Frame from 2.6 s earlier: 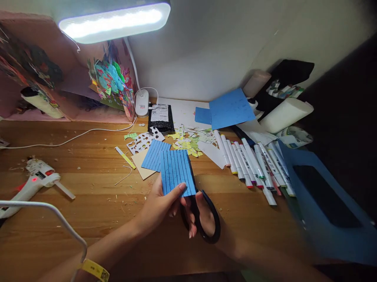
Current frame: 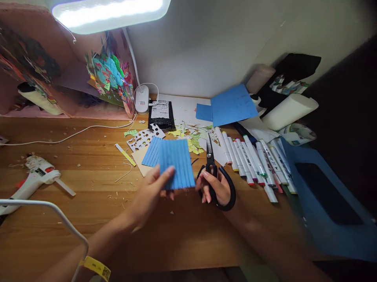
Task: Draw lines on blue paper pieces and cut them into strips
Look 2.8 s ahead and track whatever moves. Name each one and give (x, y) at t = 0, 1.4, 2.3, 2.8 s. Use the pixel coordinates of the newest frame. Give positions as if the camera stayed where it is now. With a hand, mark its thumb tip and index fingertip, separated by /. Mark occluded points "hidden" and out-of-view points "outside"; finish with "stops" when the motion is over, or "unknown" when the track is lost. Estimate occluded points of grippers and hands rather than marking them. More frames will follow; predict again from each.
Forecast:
lined blue paper piece: (176, 164) (130, 139) (186, 164) (187, 167)
black scissors: (214, 174) (199, 165) (216, 167) (214, 168)
left hand: (176, 168)/(176, 177) (130, 144)/(136, 152) (162, 159)/(165, 163) (178, 170)/(181, 179)
right hand: (203, 170)/(201, 181) (196, 169)/(195, 166) (195, 172)/(204, 172) (195, 174)/(204, 174)

